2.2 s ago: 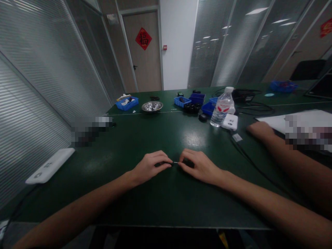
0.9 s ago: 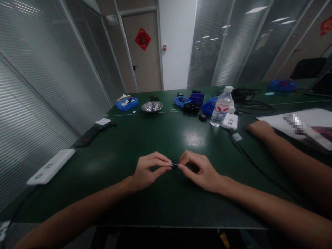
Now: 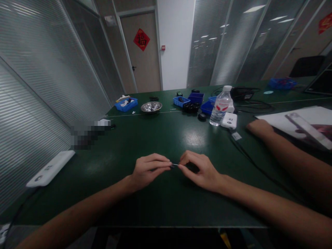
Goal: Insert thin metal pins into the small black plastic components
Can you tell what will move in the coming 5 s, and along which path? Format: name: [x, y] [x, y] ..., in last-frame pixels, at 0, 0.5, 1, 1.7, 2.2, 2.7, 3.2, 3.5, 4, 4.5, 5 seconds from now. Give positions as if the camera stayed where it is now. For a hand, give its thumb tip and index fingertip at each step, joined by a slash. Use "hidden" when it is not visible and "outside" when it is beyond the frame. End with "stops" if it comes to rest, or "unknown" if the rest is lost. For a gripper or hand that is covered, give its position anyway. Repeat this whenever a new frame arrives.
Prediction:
small black plastic component: [171, 166] [173, 169] [172, 169] [173, 166] [174, 167] [174, 167] [168, 163] [166, 160] [102, 141] [98, 142] [98, 143]
thin metal pin tool with black handle: [185, 166] [185, 168] [185, 167] [183, 162] [183, 162] [183, 162] [188, 155] stops
left hand: [167, 171]/[172, 166] [170, 172]/[176, 169] [173, 175]/[178, 165] [170, 162]/[176, 159] [164, 159]/[172, 153] [163, 160]/[168, 151] [170, 166]/[174, 163] [164, 162]/[169, 159] [103, 143]/[104, 140] [97, 143]/[99, 140] [97, 143]/[98, 141]
right hand: [181, 168]/[182, 169] [181, 170]/[181, 170] [180, 170]/[179, 169] [181, 163]/[178, 163] [181, 164]/[178, 163] [181, 164]/[178, 163] [185, 155]/[183, 156] stops

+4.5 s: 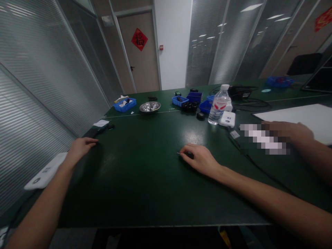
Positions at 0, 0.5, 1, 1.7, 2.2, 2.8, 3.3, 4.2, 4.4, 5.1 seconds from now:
small black plastic component: [96, 143] [97, 144] [97, 143] [96, 143] [95, 143] [96, 143] [96, 143] [95, 143] [95, 143] [111, 143]
left hand: [95, 144]/[97, 141] [95, 144]/[96, 142] [95, 144]/[98, 142] [93, 143]/[96, 142] [93, 143]/[95, 143] [94, 143]/[97, 143] [94, 144]/[96, 143] [94, 144]/[96, 143] [95, 144]/[97, 143] [110, 143]/[113, 143]

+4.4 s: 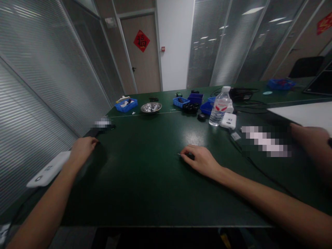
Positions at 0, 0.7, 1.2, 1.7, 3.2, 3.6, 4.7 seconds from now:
small black plastic component: [97, 142] [113, 143] [165, 159] [167, 161] [172, 166] [170, 165] [169, 166]
thin metal pin tool with black handle: [187, 155] [186, 156] [184, 161] [182, 162] [183, 165] [183, 164] [186, 158]
left hand: [96, 144]/[98, 143] [112, 142]/[114, 143] [169, 162]/[171, 154] [170, 165]/[172, 161] [171, 168]/[175, 165] [172, 170]/[175, 164] [170, 176]/[171, 163]
right hand: [184, 156]/[182, 156] [183, 157]/[182, 157] [182, 162]/[178, 161] [180, 163]/[177, 162] [180, 167]/[177, 166] [178, 167]/[176, 165] [184, 160]/[183, 160]

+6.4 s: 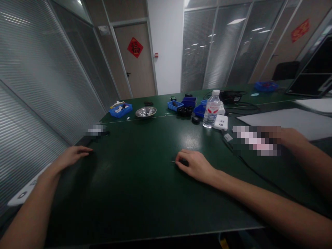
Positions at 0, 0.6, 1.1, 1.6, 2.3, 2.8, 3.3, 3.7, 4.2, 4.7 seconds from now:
small black plastic component: hidden [89, 151] [91, 151] [90, 151] [88, 152] [88, 152] [89, 152] [90, 151] [160, 164] [166, 168]
thin metal pin tool with black handle: [181, 162] [181, 162] [182, 162] [182, 162] [181, 163] [181, 162] [181, 163] [181, 163] [177, 167] [177, 166]
right hand: [178, 164]/[177, 163] [178, 164]/[177, 164] [178, 164]/[177, 163] [178, 164]/[177, 163] [178, 164]/[177, 163] [178, 165]/[177, 164] [178, 164]/[177, 164] [178, 164]/[177, 163] [175, 170]/[173, 169] [175, 169]/[174, 169]

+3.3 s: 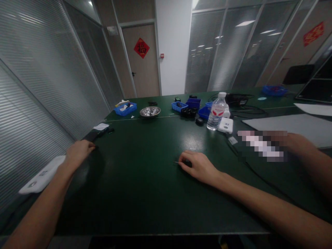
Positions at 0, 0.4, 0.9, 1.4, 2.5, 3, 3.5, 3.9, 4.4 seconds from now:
small black plastic component: [95, 147] [96, 147] [164, 164] [170, 168] [171, 170] [170, 168] [163, 169] [172, 164] [117, 143]
thin metal pin tool with black handle: [185, 163] [184, 163] [180, 167] [181, 166] [181, 168] [183, 164] [185, 164] [188, 157] [187, 159]
right hand: [181, 165]/[180, 164] [181, 164]/[180, 164] [178, 170]/[176, 169] [178, 169]/[177, 169] [177, 170]/[176, 170] [179, 166]/[178, 167] [183, 165]/[183, 165] [187, 159]/[187, 160] [184, 162]/[184, 162]

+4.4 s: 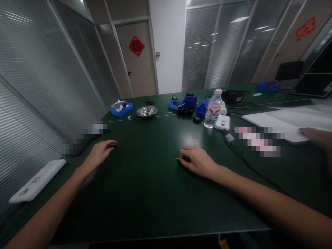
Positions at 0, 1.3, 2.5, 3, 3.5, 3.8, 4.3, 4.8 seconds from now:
small black plastic component: [113, 145] [94, 150] stops
left hand: [114, 149]/[117, 144] [92, 151]/[94, 148] [89, 144]/[89, 142] [90, 144]/[90, 142] [89, 145]/[89, 144] [90, 147]/[90, 146] [92, 150]/[91, 149] [93, 149]/[91, 150]

